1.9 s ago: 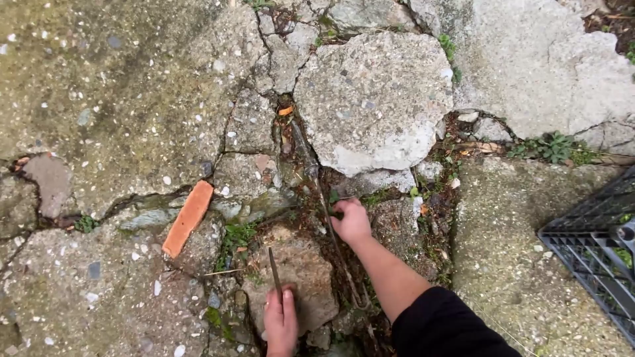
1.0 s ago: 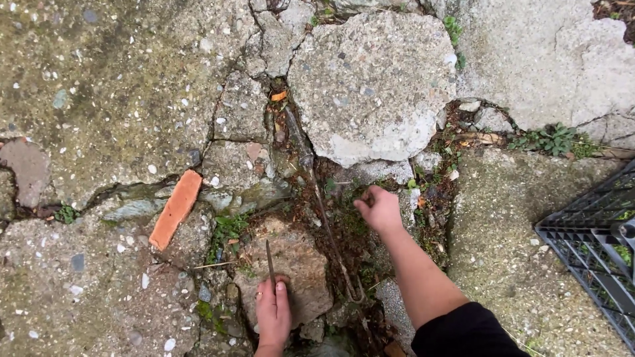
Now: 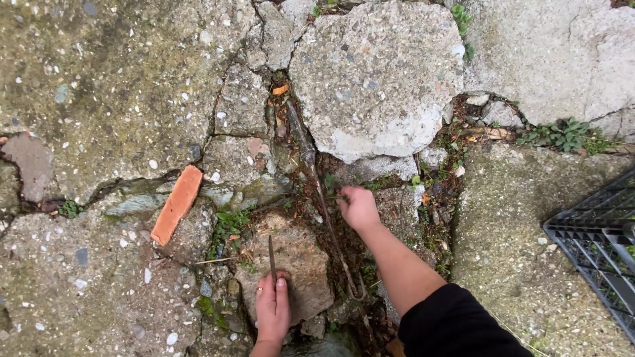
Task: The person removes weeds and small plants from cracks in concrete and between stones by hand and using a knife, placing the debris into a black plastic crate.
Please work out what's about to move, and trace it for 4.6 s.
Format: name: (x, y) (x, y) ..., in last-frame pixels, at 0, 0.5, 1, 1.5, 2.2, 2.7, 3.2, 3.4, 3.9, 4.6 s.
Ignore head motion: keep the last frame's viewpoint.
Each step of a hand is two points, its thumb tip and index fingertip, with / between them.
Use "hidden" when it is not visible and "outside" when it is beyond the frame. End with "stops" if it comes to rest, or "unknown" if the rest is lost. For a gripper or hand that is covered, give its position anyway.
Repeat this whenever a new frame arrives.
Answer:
small knife with brown handle: (273, 266) (273, 266) (273, 266) (273, 262) (273, 262) (273, 260) (353, 276) (356, 285) (347, 259) (489, 157)
small bunch of green weeds: hidden hidden hidden hidden hidden hidden (418, 214) (427, 212) (409, 237) (561, 169)
left hand: (279, 281)/(288, 277) (280, 282)/(289, 279) (281, 282)/(290, 278) (281, 279)/(287, 275) (280, 280)/(288, 275) (280, 278)/(286, 273) (343, 295)/(344, 282) (343, 297)/(347, 290) (340, 274)/(333, 275) (511, 215)/(503, 179)
right hand: (340, 202)/(338, 200) (361, 187)/(358, 181) (325, 190)/(328, 183) (348, 230)/(372, 232) (373, 230)/(377, 241) (364, 238)/(371, 246) (411, 204)/(414, 211) (420, 204)/(423, 213) (405, 223)/(408, 229) (540, 171)/(542, 176)

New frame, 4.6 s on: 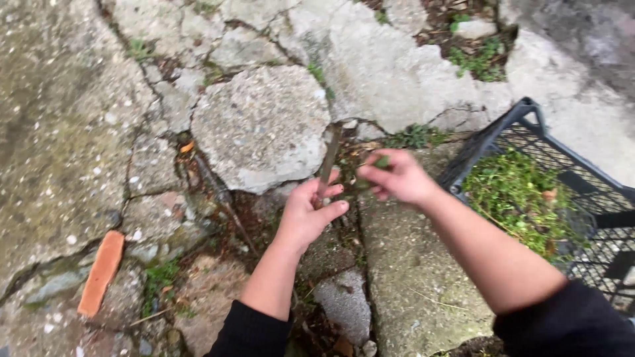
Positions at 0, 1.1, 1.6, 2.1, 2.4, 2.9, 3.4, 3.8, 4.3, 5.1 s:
small knife with brown handle: (326, 169) (391, 184) (513, 244) (504, 235) (502, 236) (515, 233) (521, 210) (472, 179) (465, 183) (465, 184)
left hand: (349, 204)/(342, 181) (412, 199)/(414, 199) (370, 159)/(371, 155) (300, 86)/(294, 87) (320, 92)/(303, 84) (328, 79)/(303, 69) (324, 71)/(315, 72) (328, 51)/(322, 57) (322, 85)/(315, 72) (320, 66)/(322, 72)
right hand: (362, 170)/(367, 173) (411, 211)/(401, 207) (515, 264)/(531, 269) (503, 249)/(526, 270) (500, 247)/(522, 268) (494, 251)/(531, 262) (490, 222)/(504, 239) (444, 193)/(461, 206) stops

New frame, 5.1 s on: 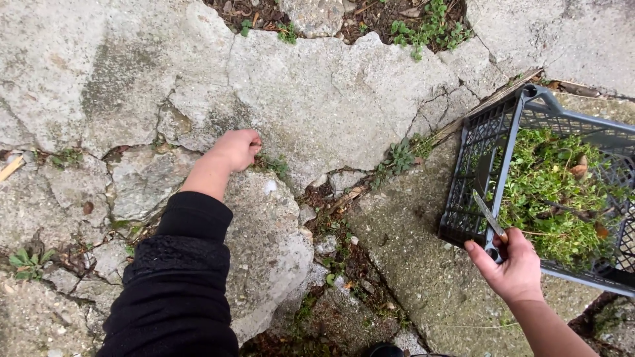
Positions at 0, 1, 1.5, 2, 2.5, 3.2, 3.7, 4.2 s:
small knife with brown handle: (491, 219) (489, 220) (537, 227) (614, 250) (584, 253) (587, 253) (584, 258) (586, 258)
small green weed tuft: (264, 159) (287, 133) (300, 119) hidden hidden hidden hidden hidden
left hand: (252, 151)/(258, 155) (271, 158)/(273, 166) (308, 125)/(301, 135) (579, 193)/(557, 214) (396, 189)/(366, 178) (371, 180)/(371, 196) (382, 171)/(370, 184) (363, 182)/(359, 196)
right hand: (471, 243)/(497, 252) (469, 243)/(495, 254) (506, 244)/(522, 250) (570, 262)/(575, 269) (562, 263)/(568, 285) (563, 261)/(557, 271) stops

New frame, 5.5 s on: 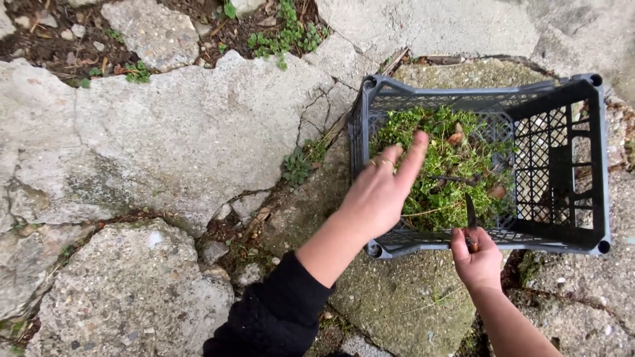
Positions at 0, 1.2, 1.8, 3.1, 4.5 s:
left hand: (392, 187)/(427, 130) (278, 182)/(271, 181) (297, 187)/(277, 191) (415, 156)/(408, 161) (309, 171)/(291, 148)

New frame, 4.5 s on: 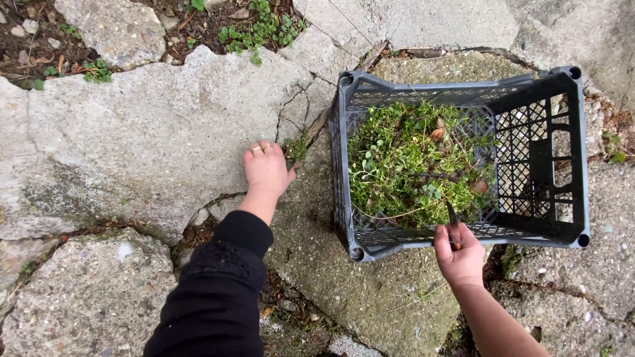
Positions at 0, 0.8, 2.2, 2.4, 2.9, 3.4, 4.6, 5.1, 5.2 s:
gray-green leafy weed rosette: hidden (278, 165) (265, 160) (263, 160) (445, 169) hidden hidden hidden hidden
small mossy weed clump: (296, 149) (296, 149) (296, 149) (296, 149) (296, 149) (296, 149) (268, 154) hidden hidden
left hand: (291, 174)/(271, 151) (281, 176)/(273, 182) (275, 169)/(276, 189) (277, 165)/(287, 186) (423, 176)/(385, 145) (295, 164)/(290, 137) (274, 161)/(276, 146) (274, 165)/(281, 162) (267, 164)/(277, 165)
right hand: (436, 229)/(437, 234) (435, 231)/(437, 237) (436, 228)/(442, 246) (437, 228)/(440, 241) (435, 231)/(436, 242) (437, 229)/(439, 244) (438, 230)/(444, 247) (436, 229)/(439, 243) (436, 228)/(439, 243)

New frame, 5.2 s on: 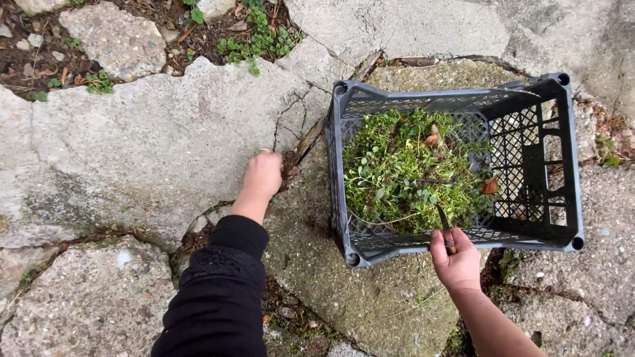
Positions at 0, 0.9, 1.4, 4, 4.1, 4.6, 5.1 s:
small knife with brown handle: (446, 228) (456, 234) (532, 262) hidden hidden (408, 172) (411, 171)
black plastic crate: (452, 170) (440, 173) (452, 178) (375, 135) stops
left hand: (265, 171)/(275, 172) (410, 205)/(418, 198) (363, 233)/(363, 229) unknown
right hand: (433, 233)/(437, 248) (448, 258)/(459, 246) (515, 258)/(496, 262) (583, 167)/(587, 168) (597, 161)/(595, 173) (605, 160)/(604, 173) (596, 152)/(603, 171)

